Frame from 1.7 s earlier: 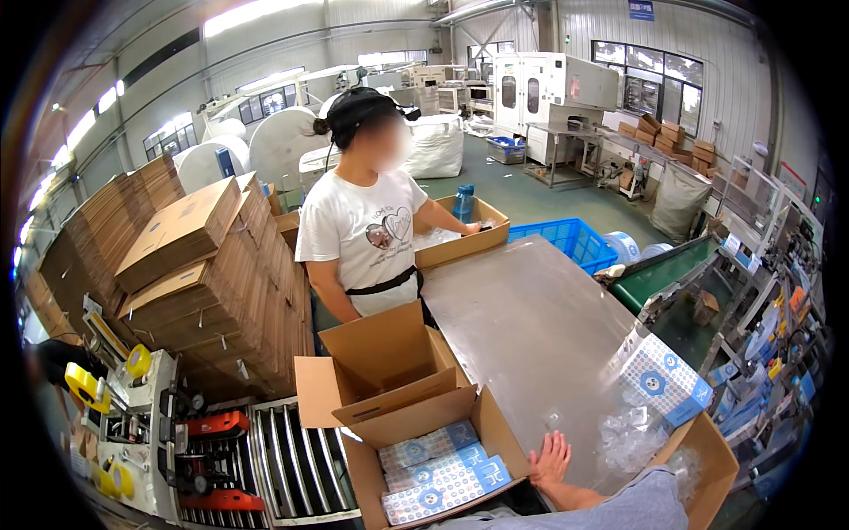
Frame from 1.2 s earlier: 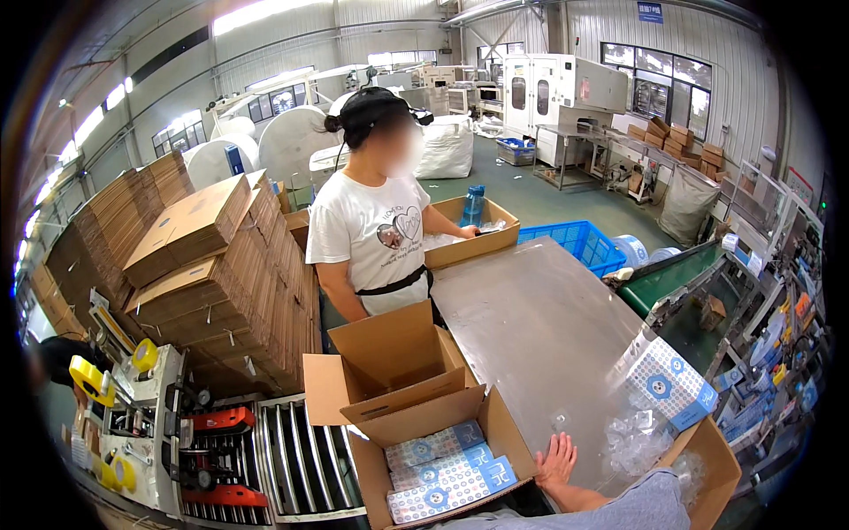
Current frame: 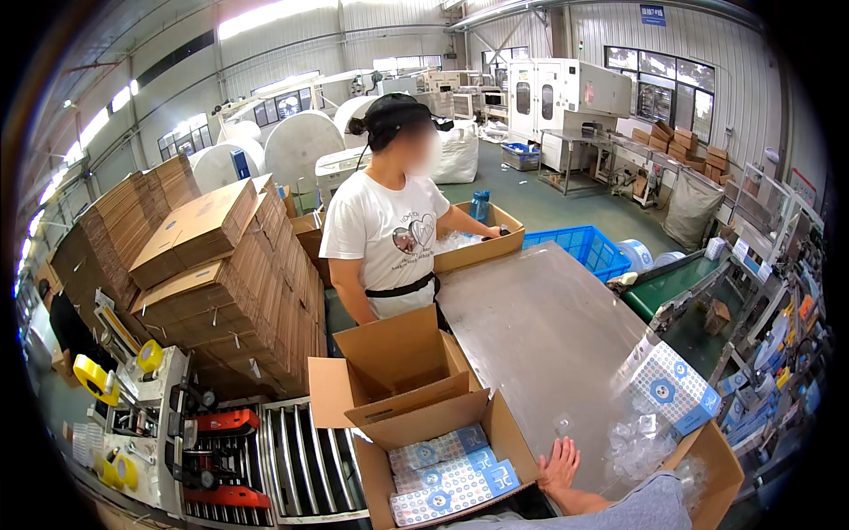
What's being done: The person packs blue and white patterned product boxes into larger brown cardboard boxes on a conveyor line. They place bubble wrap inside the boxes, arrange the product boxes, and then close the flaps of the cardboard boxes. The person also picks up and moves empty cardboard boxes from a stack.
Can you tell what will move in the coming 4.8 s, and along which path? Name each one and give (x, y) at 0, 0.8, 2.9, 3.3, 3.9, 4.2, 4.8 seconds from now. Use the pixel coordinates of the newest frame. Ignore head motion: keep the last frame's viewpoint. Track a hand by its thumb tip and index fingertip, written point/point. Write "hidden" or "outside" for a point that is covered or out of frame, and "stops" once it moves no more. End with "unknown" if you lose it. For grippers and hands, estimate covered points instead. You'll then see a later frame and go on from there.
blue and white tissue pack: hidden hidden (688, 256) (688, 256) (688, 256) (688, 256) (591, 284)
right hand: (540, 460)/(560, 441) (541, 460)/(560, 441) (541, 461)/(560, 442) (548, 441)/(555, 422) (598, 375)/(602, 364) (607, 307)/(610, 296) (630, 279)/(619, 262)

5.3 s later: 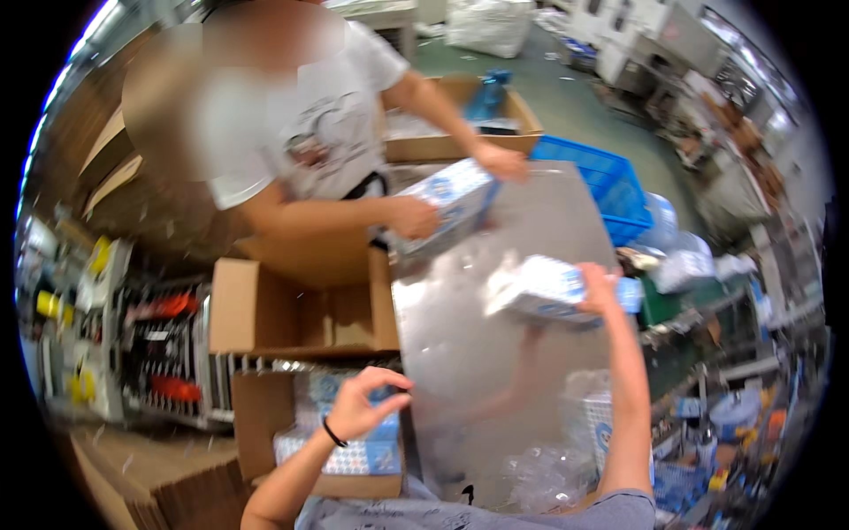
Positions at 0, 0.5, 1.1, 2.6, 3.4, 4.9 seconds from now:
brown cardboard box: (325, 427) (325, 427) (325, 427) (307, 425) (295, 431) (246, 410)
blue and white tissue pack: (568, 289) (502, 356) (373, 434) (305, 454) (305, 454) hidden
blue and white tissue pack: (683, 270) (652, 275) (520, 298) (318, 422) hidden hidden
left hand: (411, 400)/(410, 383) (501, 370)/(503, 319) (348, 424)/(334, 359) (255, 434)/(250, 408) (351, 416)/(360, 393) (245, 373)/(247, 356)
right hand: (578, 309)/(581, 273) (639, 309)/(647, 284) (523, 314)/(542, 264) (394, 398)/(397, 381) (366, 391)/(351, 371) (354, 410)/(369, 399)

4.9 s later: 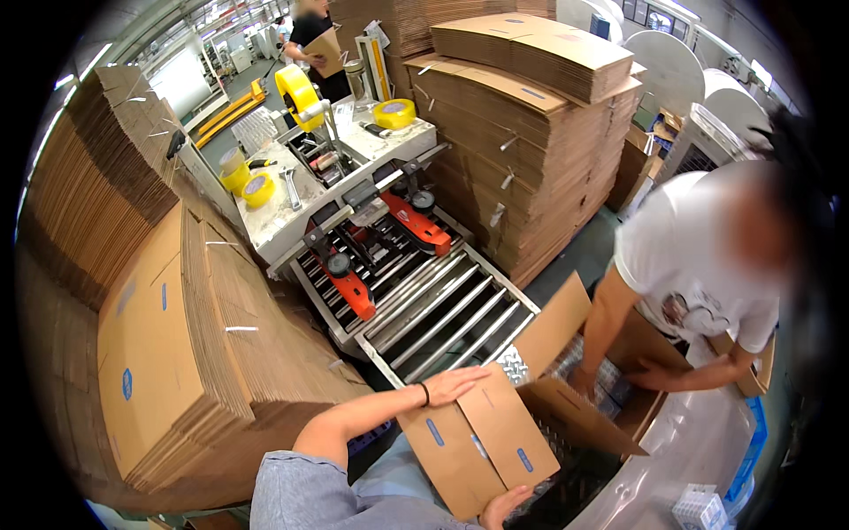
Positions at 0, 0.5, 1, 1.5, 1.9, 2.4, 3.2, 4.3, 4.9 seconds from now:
brown cardboard box: (478, 440) (412, 257) (378, 216) (340, 250) (340, 250) (340, 250) hidden hidden hidden
brown cardboard box: (149, 344) (149, 344) (149, 344) (149, 344) (149, 344) (147, 331) (418, 381) (523, 512) (521, 529)
left hand: (473, 383)/(487, 371) (435, 284)/(439, 258) (420, 259)/(420, 237) (412, 366)/(417, 358) (256, 411)/(242, 382) (203, 377)/(189, 345) unknown
right hand: (524, 485)/(532, 480) (496, 332)/(512, 334) (450, 277)/(470, 274) (503, 444)/(497, 447) (497, 479)/(502, 470) (505, 485)/(512, 475) (548, 505)/(573, 494) outside outside/(544, 527)

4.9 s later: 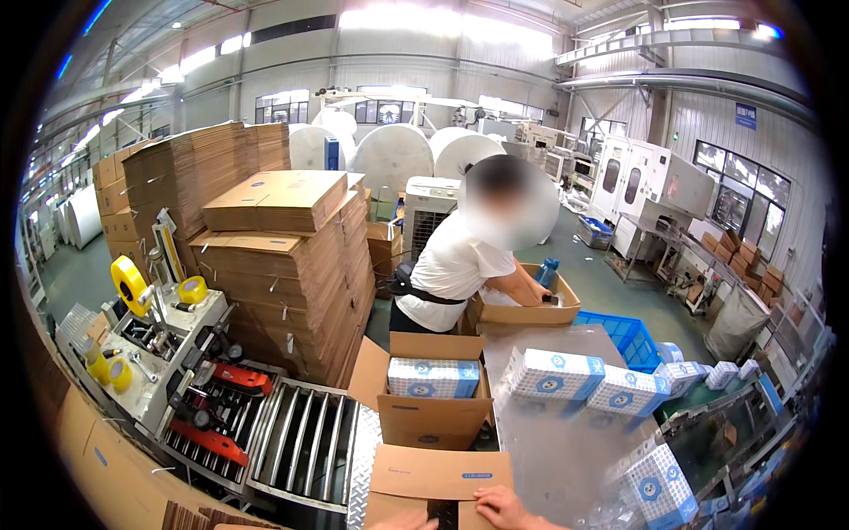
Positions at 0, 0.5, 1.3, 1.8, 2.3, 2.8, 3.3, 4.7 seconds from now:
brown cardboard box: (438, 490) (376, 478) (438, 471) (442, 486) (453, 484) stops
blue and white tissue pack: (627, 392) (627, 392) (627, 392) (627, 392) (617, 390) (589, 431) (583, 408) (449, 516)
blue and white tissue pack: (681, 378) (681, 378) (681, 378) (681, 378) (681, 378) (618, 364) (614, 405) (474, 475)
left hand: outside/(435, 519) (304, 466)/(300, 445) (388, 475)/(378, 456) (349, 476)/(352, 474) (469, 421)/(472, 413) (566, 461)/(587, 435) (518, 431)/(529, 396) (445, 512)/(442, 504)
right hand: (477, 504)/(475, 493) (472, 489)/(465, 491) (362, 499)/(375, 488) (542, 483)/(549, 474) (588, 418)/(601, 381) (599, 400)/(606, 370) (589, 445)/(600, 406) (558, 407)/(556, 392)

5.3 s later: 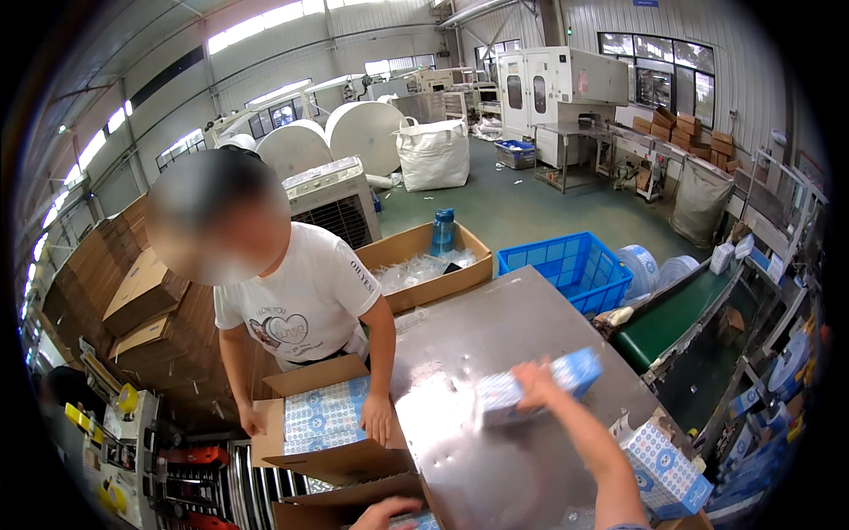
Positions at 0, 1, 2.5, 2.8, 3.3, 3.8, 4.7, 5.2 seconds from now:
blue and white tissue pack: (537, 387) outside outside outside outside outside hidden hidden
blue and white tissue pack: (722, 258) (722, 258) (722, 258) (567, 353) (518, 412) (478, 441) outside (381, 512)
left hand: outside/(410, 514) outside/(332, 496) outside outside outside outside/(378, 518) outside/(378, 519) outside
right hand: (519, 407)/(516, 372) (457, 523)/(462, 505) (600, 468)/(602, 459) (580, 363)/(573, 334) (516, 417)/(525, 367) (521, 445)/(494, 438) (408, 528)/(403, 511) (399, 514)/(394, 508)

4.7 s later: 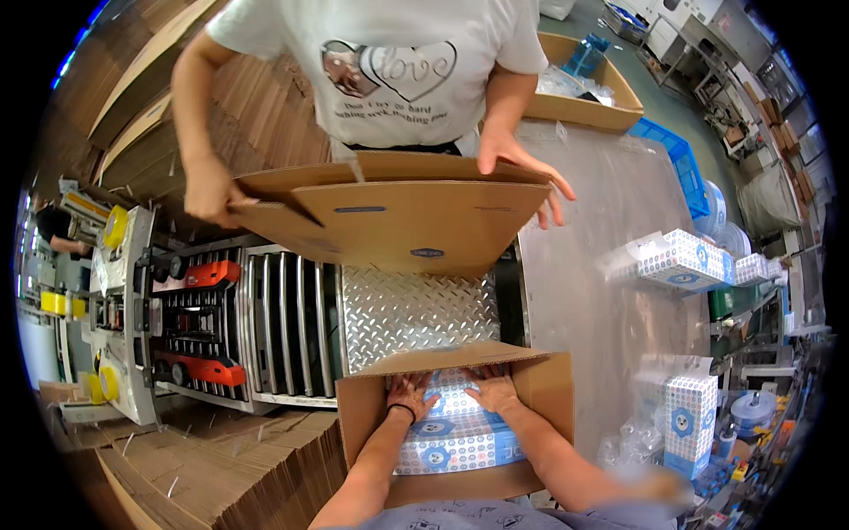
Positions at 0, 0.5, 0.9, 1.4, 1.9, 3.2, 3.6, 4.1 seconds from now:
blue and white tissue pack: (454, 401) (451, 373) (440, 369) stops
blue and white tissue pack: (752, 269) (752, 269) (752, 269) (752, 269) (752, 269) (632, 341) (584, 446) (451, 433)
blue and white tissue pack: hidden (786, 306) (786, 306) (786, 306) (786, 306) (717, 277) (697, 311) (707, 311)
small clear plastic packet: hidden hidden (615, 436) (625, 425) (589, 410) hidden hidden hidden
small clear plastic packet: hidden hidden (622, 443) (648, 446) (613, 442) hidden hidden hidden
left hand: (434, 396)/(426, 369) (469, 414)/(468, 404) (598, 450)/(601, 448) (615, 425)/(623, 415) (594, 407)/(588, 407) (648, 363)/(653, 319) (535, 454)/(539, 398) (460, 425)/(470, 386)
right hand: (463, 390)/(460, 366) (525, 407)/(518, 397) (621, 446)/(631, 437) (651, 448)/(657, 442) (627, 432)/(630, 421) (722, 284)/(727, 260) (650, 313)/(663, 262) (752, 317)/(737, 293)

